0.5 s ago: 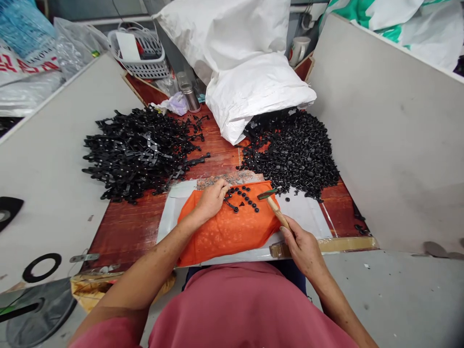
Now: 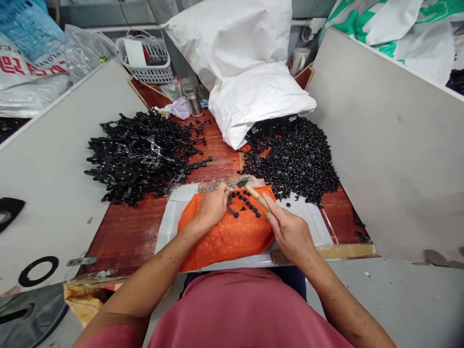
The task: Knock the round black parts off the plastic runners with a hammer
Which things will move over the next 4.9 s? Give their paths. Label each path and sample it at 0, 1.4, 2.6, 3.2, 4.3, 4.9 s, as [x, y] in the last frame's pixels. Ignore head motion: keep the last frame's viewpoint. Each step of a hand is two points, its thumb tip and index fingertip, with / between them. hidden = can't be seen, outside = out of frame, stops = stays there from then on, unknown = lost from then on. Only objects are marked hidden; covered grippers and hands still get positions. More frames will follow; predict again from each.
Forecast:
small hammer with wooden handle: [257, 196] [300, 218] [300, 216] [298, 215] hidden [289, 216]
black branched plastic runner: hidden hidden [222, 178] [205, 211] [228, 214] [230, 212]
left hand: [226, 192]/[227, 193] [177, 99]/[178, 95] [223, 155]/[222, 167] [178, 206]/[182, 201] [231, 202]/[228, 211] [237, 201]/[235, 207]
right hand: [269, 215]/[261, 195] [307, 233]/[300, 216] [305, 231]/[298, 217] [301, 231]/[298, 219] unknown

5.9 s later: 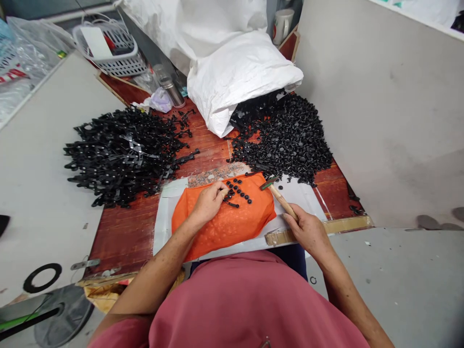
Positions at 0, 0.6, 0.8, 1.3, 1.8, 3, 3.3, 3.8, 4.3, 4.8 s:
small hammer with wooden handle: [280, 198] [255, 193] [245, 196] [247, 196] [244, 195] [278, 199] [249, 182] [239, 184] [253, 179] [254, 182]
black branched plastic runner: [229, 196] [228, 198] [228, 197] [228, 199] [229, 198] [220, 181] [218, 180] [217, 181] [220, 180] [222, 181]
left hand: [226, 190]/[226, 195] [223, 193]/[226, 194] [223, 194]/[225, 194] [226, 201]/[228, 195] [232, 209]/[236, 207] [220, 186]/[220, 185] stops
right hand: [284, 214]/[281, 209] [268, 210]/[260, 192] [262, 212]/[254, 194] [262, 211]/[254, 194] [261, 211]/[251, 193] [287, 214]/[281, 198] [265, 199]/[256, 179] [253, 195]/[245, 179] [266, 194]/[259, 176] [266, 196]/[259, 178]

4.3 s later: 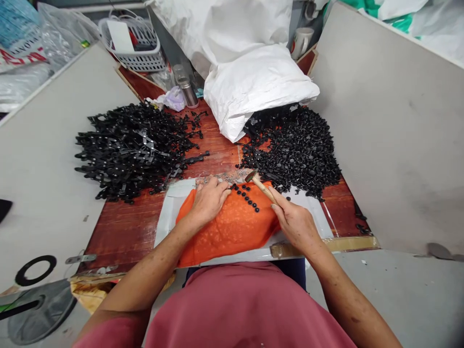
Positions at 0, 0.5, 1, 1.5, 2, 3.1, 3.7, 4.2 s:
small hammer with wooden handle: [263, 189] [263, 191] [251, 190] [250, 188] [249, 188] [276, 209] [275, 205] [258, 191]
black branched plastic runner: [228, 186] [230, 187] [228, 186] [228, 186] [225, 197] stops
left hand: [228, 190]/[227, 191] [229, 192]/[228, 191] [229, 192]/[228, 192] [232, 192]/[230, 194] [222, 202]/[231, 200] [228, 188]/[226, 197] stops
right hand: [275, 205]/[269, 186] [275, 207]/[269, 188] [265, 206]/[257, 187] [264, 201]/[255, 183] [262, 198]/[252, 183] [287, 225]/[280, 208] [288, 223]/[281, 204] [268, 210]/[260, 190]

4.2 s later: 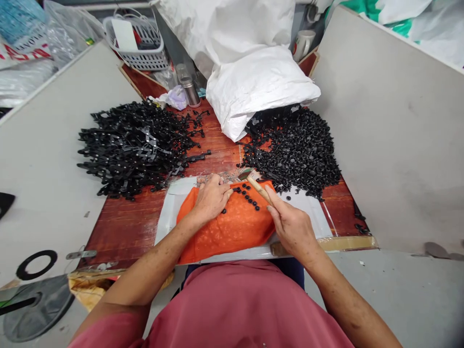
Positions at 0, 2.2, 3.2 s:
small hammer with wooden handle: [260, 189] [298, 212] [299, 212]
black branched plastic runner: hidden [242, 178] [221, 213]
left hand: [230, 189]/[228, 195] [241, 177]/[244, 168] [224, 210]/[219, 217]
right hand: [269, 208]/[261, 188] [304, 228]/[298, 213] [302, 228]/[297, 215]

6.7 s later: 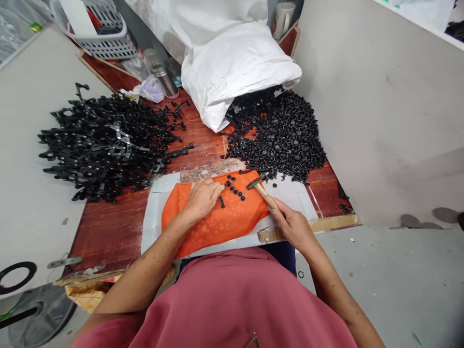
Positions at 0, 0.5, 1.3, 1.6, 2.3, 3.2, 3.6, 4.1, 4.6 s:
small hammer with wooden handle: [266, 196] [257, 185] [243, 182] [264, 183] [265, 193] [240, 180] [241, 177] [260, 184] [257, 187]
black branched plastic runner: [221, 195] [221, 195] [225, 194] [215, 172] [223, 173] [220, 173] [208, 185] [218, 176] [220, 194]
left hand: [222, 186]/[219, 195] [222, 186]/[220, 197] [222, 200]/[229, 200] [215, 176]/[217, 179] [222, 175]/[220, 179] [221, 176]/[220, 178] [202, 188]/[217, 190] [210, 175]/[219, 158] [228, 183]/[238, 172]
right hand: [274, 210]/[268, 197] [268, 200]/[262, 180] [257, 194]/[247, 179] [274, 198]/[268, 181] [273, 207]/[268, 192] [253, 193]/[247, 178] [254, 189]/[245, 174] [270, 198]/[263, 180] [267, 203]/[260, 184]

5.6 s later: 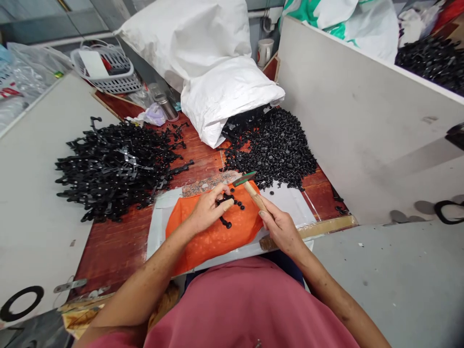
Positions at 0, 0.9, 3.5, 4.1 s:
small hammer with wooden handle: [256, 197] [265, 203] hidden [290, 201]
black branched plastic runner: [224, 208] [226, 196] hidden hidden
black branched plastic runner: hidden hidden [231, 171] [213, 209]
left hand: [230, 199]/[230, 198] [226, 182]/[226, 186] [238, 168]/[239, 168] [215, 198]/[213, 208]
right hand: [263, 211]/[256, 192] [272, 217]/[266, 201] unknown

